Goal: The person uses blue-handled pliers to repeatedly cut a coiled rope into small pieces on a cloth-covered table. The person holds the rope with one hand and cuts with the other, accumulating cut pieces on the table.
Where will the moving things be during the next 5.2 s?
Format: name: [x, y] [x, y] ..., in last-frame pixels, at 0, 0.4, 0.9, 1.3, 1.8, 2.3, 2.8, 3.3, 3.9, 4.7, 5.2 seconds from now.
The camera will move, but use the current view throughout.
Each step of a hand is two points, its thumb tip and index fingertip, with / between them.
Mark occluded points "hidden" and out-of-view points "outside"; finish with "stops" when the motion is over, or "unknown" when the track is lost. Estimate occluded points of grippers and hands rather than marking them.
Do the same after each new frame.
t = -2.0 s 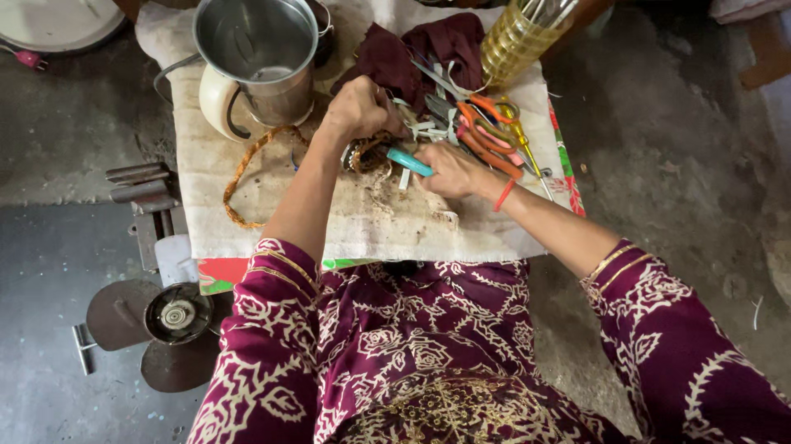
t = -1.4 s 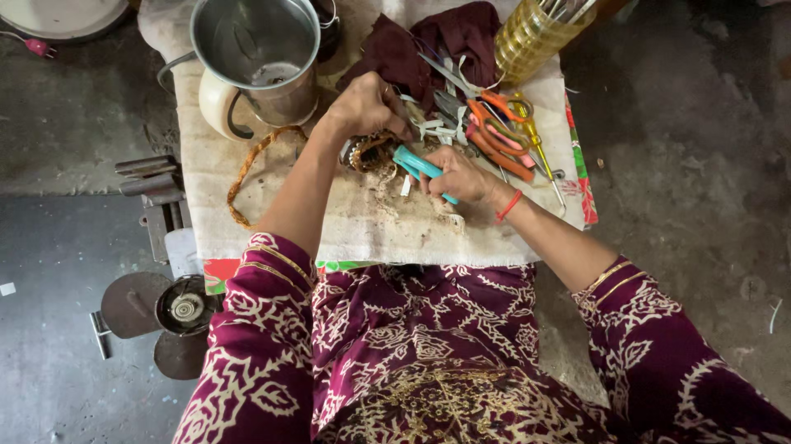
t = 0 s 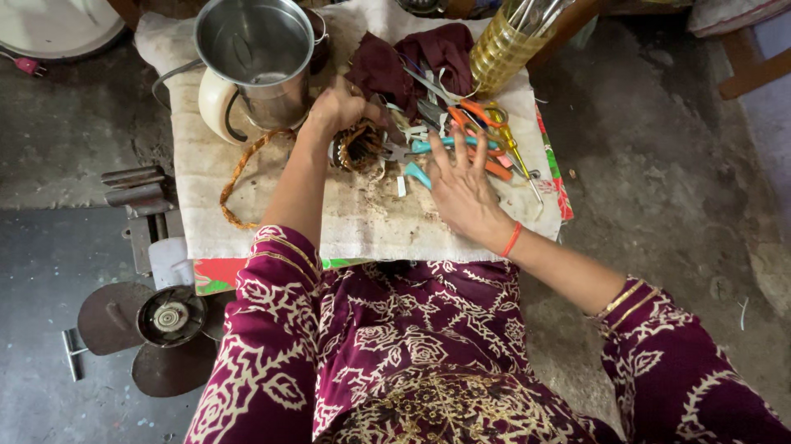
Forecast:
blue-handled pliers: [415, 158] [404, 151] [416, 156] [414, 153] [416, 162] [408, 179] [420, 185] [432, 192] [432, 192] [432, 192] [431, 174]
left hand: [381, 121]/[346, 89] [380, 122]/[363, 104] [373, 122]/[360, 114] [374, 119]/[360, 115] [383, 107]/[356, 93] [384, 126]/[357, 104] [371, 112]/[339, 94] [375, 117]/[350, 104] [371, 120]/[341, 108] [380, 114]/[344, 107] [378, 97]/[359, 93]
right hand: [440, 183]/[437, 161] [425, 180]/[426, 154] [448, 183]/[437, 181] [446, 182]/[434, 179] [443, 184]/[437, 170] [432, 200]/[433, 192] [423, 174]/[424, 140] [364, 172]/[369, 138] [364, 189]/[362, 163] [376, 182]/[374, 154] [405, 193]/[423, 163]

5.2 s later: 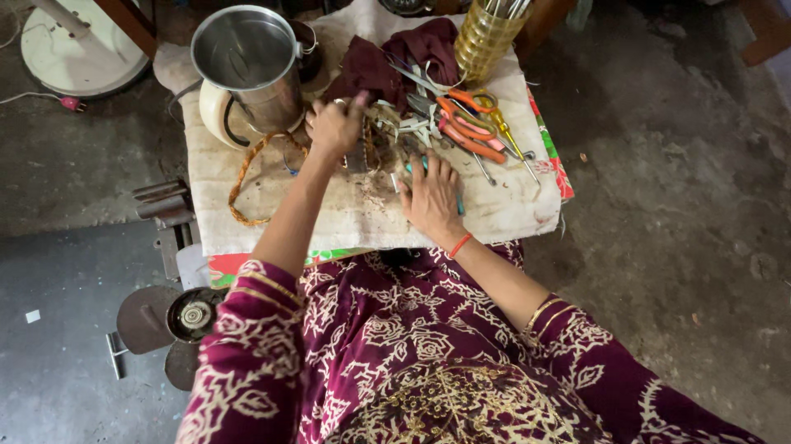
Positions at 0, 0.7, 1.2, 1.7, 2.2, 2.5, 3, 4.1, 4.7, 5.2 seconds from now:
blue-handled pliers: [421, 165] [414, 175] [415, 172] [433, 179] [424, 156] [429, 140] [405, 183] [367, 165] [432, 158] [441, 159]
left hand: [368, 98]/[352, 97] [360, 113]/[323, 132] [395, 133]/[353, 115] [364, 111]/[338, 99] [362, 120]/[345, 109] [363, 122]/[351, 117] [364, 114]/[345, 103] [365, 114]/[353, 111] [366, 115]/[342, 107] [362, 116]/[330, 123]
right hand: [401, 187]/[416, 157] [405, 188]/[419, 169] [404, 189]/[425, 176] [422, 166]/[430, 178] [428, 189]/[434, 179] [425, 180]/[420, 161] [422, 214]/[405, 201] [399, 195]/[393, 189] [430, 188]/[422, 178] [445, 188]/[438, 181]

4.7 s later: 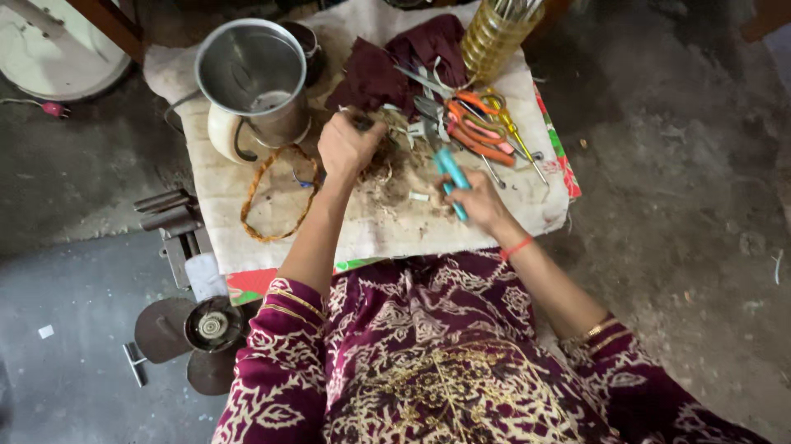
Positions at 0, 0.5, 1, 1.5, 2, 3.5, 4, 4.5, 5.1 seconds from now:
blue-handled pliers: [450, 170] [460, 170] [424, 201] [417, 203] [412, 188] [465, 186] stops
left hand: [380, 126]/[355, 117] [375, 127]/[342, 133] [382, 132]/[352, 138] [384, 136]/[358, 137] [391, 137]/[358, 133] [386, 137]/[375, 124] [382, 151]/[361, 131] [376, 139]/[356, 132] [378, 150]/[351, 138]
right hand: [446, 198]/[438, 188] [461, 197]/[454, 189] [446, 231]/[420, 214] [421, 216]/[404, 209] [421, 186]/[412, 200] [398, 216]/[394, 171] [364, 201]/[370, 170] [362, 196]/[374, 184] [409, 191]/[416, 161]

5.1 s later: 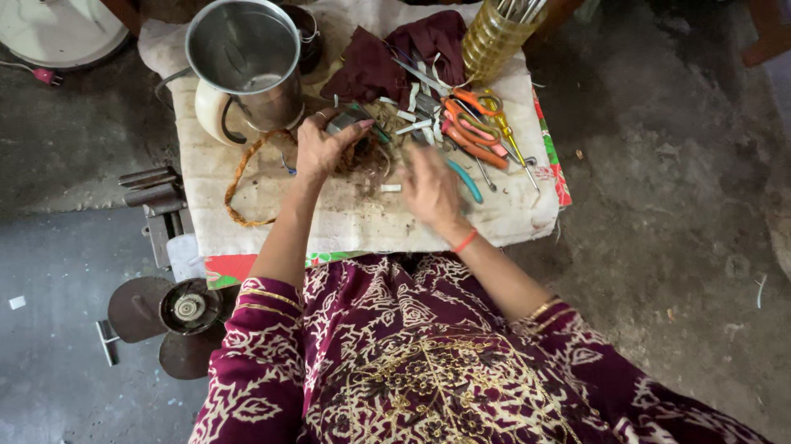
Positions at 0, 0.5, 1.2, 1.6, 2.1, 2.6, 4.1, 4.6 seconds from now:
blue-handled pliers: [454, 170] [433, 167] [405, 173] [403, 171] [387, 154] [389, 153] [418, 178] [391, 195]
left hand: [365, 127]/[340, 114] [363, 124]/[339, 114] [370, 116]/[359, 109] [369, 117]/[356, 110] [372, 113]/[360, 108] [374, 122]/[357, 109] [370, 125]/[354, 111] [375, 137]/[362, 118]
right hand: [395, 171]/[404, 141] [428, 192]/[449, 176] [435, 199]/[429, 182] [418, 186]/[421, 185] [410, 164]/[420, 154] [410, 170]/[424, 163] [433, 206]/[431, 200] [404, 191]/[385, 202]

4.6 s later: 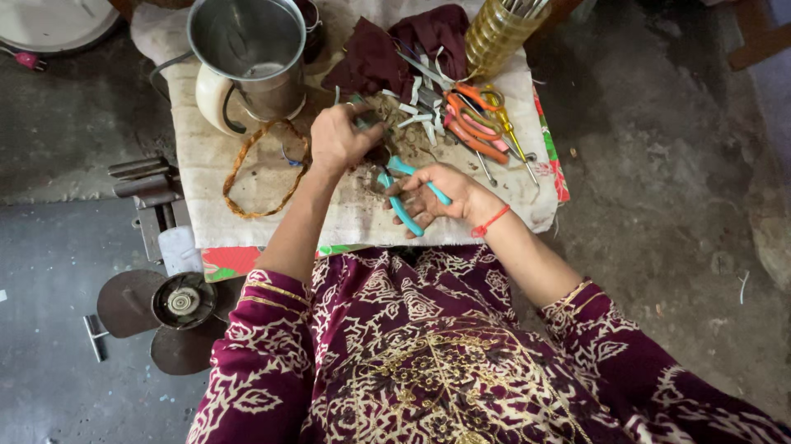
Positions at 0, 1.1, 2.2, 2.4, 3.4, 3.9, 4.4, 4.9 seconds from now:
blue-handled pliers: [400, 185] [410, 155] [408, 136] [405, 130] [402, 159] [414, 169] [406, 159] [401, 134]
motor stator with copper coils: [368, 136] [373, 128] [375, 118] [376, 115] [357, 123] [363, 128] [364, 128] [371, 120]
left hand: [383, 128]/[370, 109] [381, 112]/[360, 98] [389, 107]/[368, 92] [393, 101]/[368, 94] [373, 108]/[367, 100] [380, 109]/[366, 100] [373, 108]/[340, 107] [379, 100]/[350, 105]
right hand: [409, 185]/[390, 195] [428, 172]/[432, 161] [413, 161]/[415, 146] [414, 158]/[418, 147] [423, 178]/[420, 169] [430, 191]/[425, 183] [431, 177]/[423, 160] [416, 156]/[422, 134]

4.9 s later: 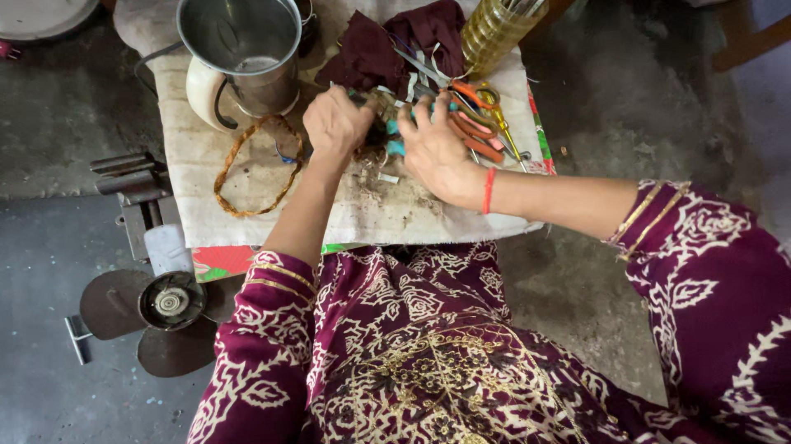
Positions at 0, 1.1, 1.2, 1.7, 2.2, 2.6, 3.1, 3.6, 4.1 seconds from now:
blue-handled pliers: [398, 136] [401, 125] [401, 126] [402, 171] [394, 151] [394, 150] [419, 137] [411, 140] [426, 140]
motor stator with copper coils: [366, 121] [377, 116] [375, 116] [366, 138] [346, 125] [344, 126] [335, 152] [342, 155] [345, 134]
left hand: [374, 100]/[345, 105] [390, 87]/[369, 82] [392, 91]/[369, 83] [381, 126]/[362, 114] [363, 104]/[341, 94] [358, 104]/[339, 100] [330, 153]/[321, 118] [373, 120]/[334, 123] [345, 98]/[346, 99]
right hand: [413, 159]/[419, 136] [425, 148]/[437, 138] [424, 148]/[436, 145] [414, 187]/[422, 180] [405, 180]/[411, 168] [404, 185]/[410, 166] [419, 165]/[429, 142] [418, 167]/[424, 146] [421, 160]/[432, 148]

